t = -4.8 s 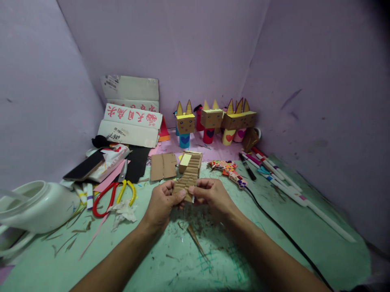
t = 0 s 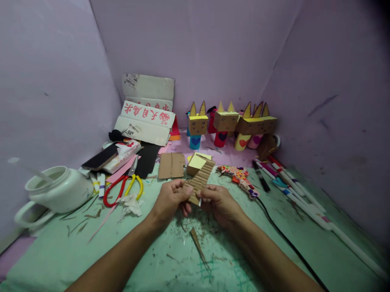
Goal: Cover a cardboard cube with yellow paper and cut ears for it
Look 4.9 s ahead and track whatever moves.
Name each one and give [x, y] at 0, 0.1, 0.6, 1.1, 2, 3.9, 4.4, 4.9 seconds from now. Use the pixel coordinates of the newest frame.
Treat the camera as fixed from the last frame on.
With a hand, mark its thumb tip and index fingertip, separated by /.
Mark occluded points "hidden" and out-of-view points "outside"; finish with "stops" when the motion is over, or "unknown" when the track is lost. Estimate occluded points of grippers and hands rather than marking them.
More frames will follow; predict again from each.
red and yellow handled scissors: [127, 182] [127, 182] [127, 182] [127, 182] [127, 182] [112, 128] [157, 177] [179, 203]
corrugated cardboard piece: [199, 180] [196, 181] [199, 182] [199, 181] [206, 177] [213, 172] [225, 167] [235, 165]
left hand: [197, 188]/[193, 190] [202, 194]/[195, 187] [202, 195]/[197, 188] [202, 196]/[197, 186] [170, 179]/[162, 164] [128, 127]/[114, 124] [170, 167]/[172, 163] [185, 212]/[197, 186]
right hand: [196, 196]/[198, 194] [197, 196]/[197, 194] [198, 195]/[200, 194] [197, 194]/[199, 193] [202, 188]/[205, 188] [206, 181]/[206, 178] [219, 173]/[222, 172] [226, 174]/[226, 170]

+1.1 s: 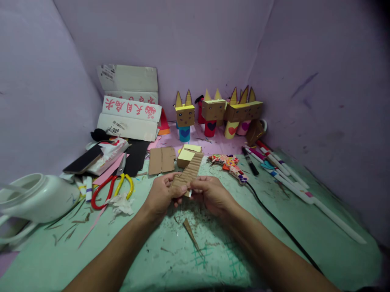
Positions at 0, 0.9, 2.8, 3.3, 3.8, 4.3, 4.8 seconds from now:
red and yellow handled scissors: [116, 182] [116, 182] [88, 127] [143, 174] [168, 198] [172, 198] hidden
corrugated cardboard piece: [188, 174] [195, 169] [200, 163] [211, 156] [221, 153] [212, 159] [212, 160]
left hand: [191, 187]/[187, 178] [155, 175]/[148, 160] [107, 125]/[91, 122] [154, 162]/[158, 158] [173, 206]/[185, 179] [171, 203]/[187, 181] unknown
right hand: [187, 186]/[188, 185] [192, 180]/[194, 180] [194, 172]/[194, 170] [205, 164]/[209, 162] [212, 163]/[212, 159] [204, 170]/[203, 168] [204, 170]/[204, 169]

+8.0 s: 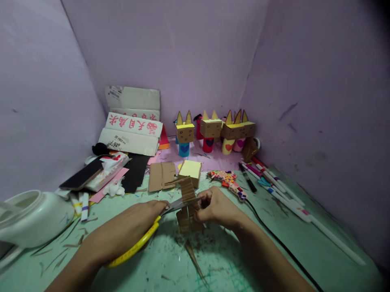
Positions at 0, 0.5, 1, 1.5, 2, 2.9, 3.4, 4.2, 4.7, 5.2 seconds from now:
red and yellow handled scissors: [157, 220] [156, 219] [162, 213] [168, 208] [158, 197] [157, 197] [162, 195] [134, 208] [126, 210] [126, 210]
corrugated cardboard piece: [190, 208] [192, 207] [194, 213] [187, 213] [181, 200] [181, 194] [183, 196] [182, 216] stops
left hand: [162, 216]/[174, 219] [161, 214]/[166, 224] unknown
right hand: [197, 221]/[199, 217] [200, 221]/[203, 219] [198, 220]/[201, 217] [191, 228]/[194, 226] [184, 204]/[187, 197] [190, 191]/[184, 201] [189, 194]/[184, 204] [183, 212]/[181, 219] [177, 218]/[179, 228] [178, 218]/[175, 225]

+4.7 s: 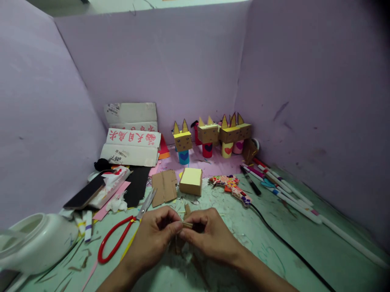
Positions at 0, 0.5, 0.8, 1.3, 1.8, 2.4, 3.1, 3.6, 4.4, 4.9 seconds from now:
red and yellow handled scissors: [129, 225] [129, 225] [129, 225] [129, 225] [129, 225] [129, 225] [129, 225] [129, 225] [134, 223] [137, 223]
corrugated cardboard piece: [183, 227] [183, 227] [186, 218] [185, 218] [181, 216] [181, 217] [183, 217] [182, 222] [195, 201] [195, 200]
left hand: [185, 224]/[180, 230] [184, 220]/[180, 228] [187, 229]/[182, 229] [189, 229]/[191, 227] [180, 225]/[177, 222] [180, 229]/[178, 225] [183, 221]/[182, 215] [180, 226]/[178, 222] unknown
right hand: [180, 231]/[182, 242] [180, 231]/[178, 239] [184, 223]/[187, 235] [185, 218]/[187, 227] [179, 229]/[175, 223] [182, 222]/[179, 227] [188, 212]/[192, 217] [183, 223]/[187, 219] [197, 205]/[197, 204] [198, 204]/[197, 202]

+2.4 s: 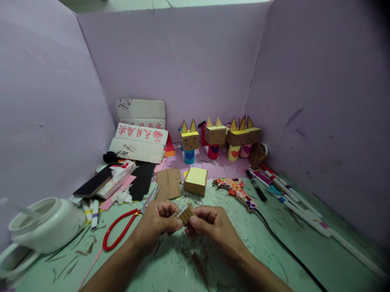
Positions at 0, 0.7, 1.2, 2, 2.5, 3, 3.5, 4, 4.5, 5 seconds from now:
red and yellow handled scissors: [133, 217] [133, 217] [133, 217] [138, 216] [140, 216] [144, 226] [151, 242] [149, 244] [146, 247] [145, 249]
corrugated cardboard piece: [185, 214] [188, 214] [186, 219] [200, 200] [200, 199] [195, 212] [192, 217] [191, 219] [189, 225] [186, 230]
left hand: [185, 225]/[182, 222] [188, 218]/[186, 213] [184, 222]/[182, 219] unknown
right hand: [187, 219]/[183, 224] [193, 210]/[196, 215] [187, 220]/[191, 217] [202, 204]/[202, 203] [203, 203]/[202, 201] [199, 216]/[197, 212] [198, 223]/[195, 222] [197, 225]/[196, 226] [196, 232]/[197, 231] [193, 236]/[197, 235]

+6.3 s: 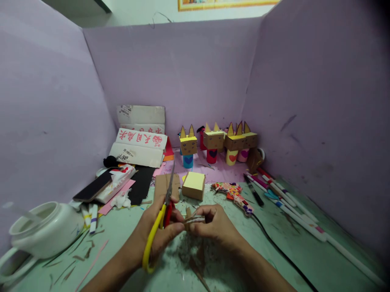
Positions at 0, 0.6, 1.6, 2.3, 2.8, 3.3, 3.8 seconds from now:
red and yellow handled scissors: [164, 211] [158, 212] [171, 223] [172, 227] [173, 231] [143, 203] [134, 211]
corrugated cardboard piece: [193, 221] [186, 212] [200, 200] [197, 205] [196, 206] stops
left hand: [181, 220]/[176, 204] [181, 213]/[168, 202] [169, 230]/[179, 205] unknown
right hand: [191, 229]/[194, 227] [185, 211]/[186, 213] [200, 203]/[201, 199] [196, 208]/[196, 208] [196, 207]/[197, 204] [196, 204]/[197, 203] [199, 203]/[201, 201]

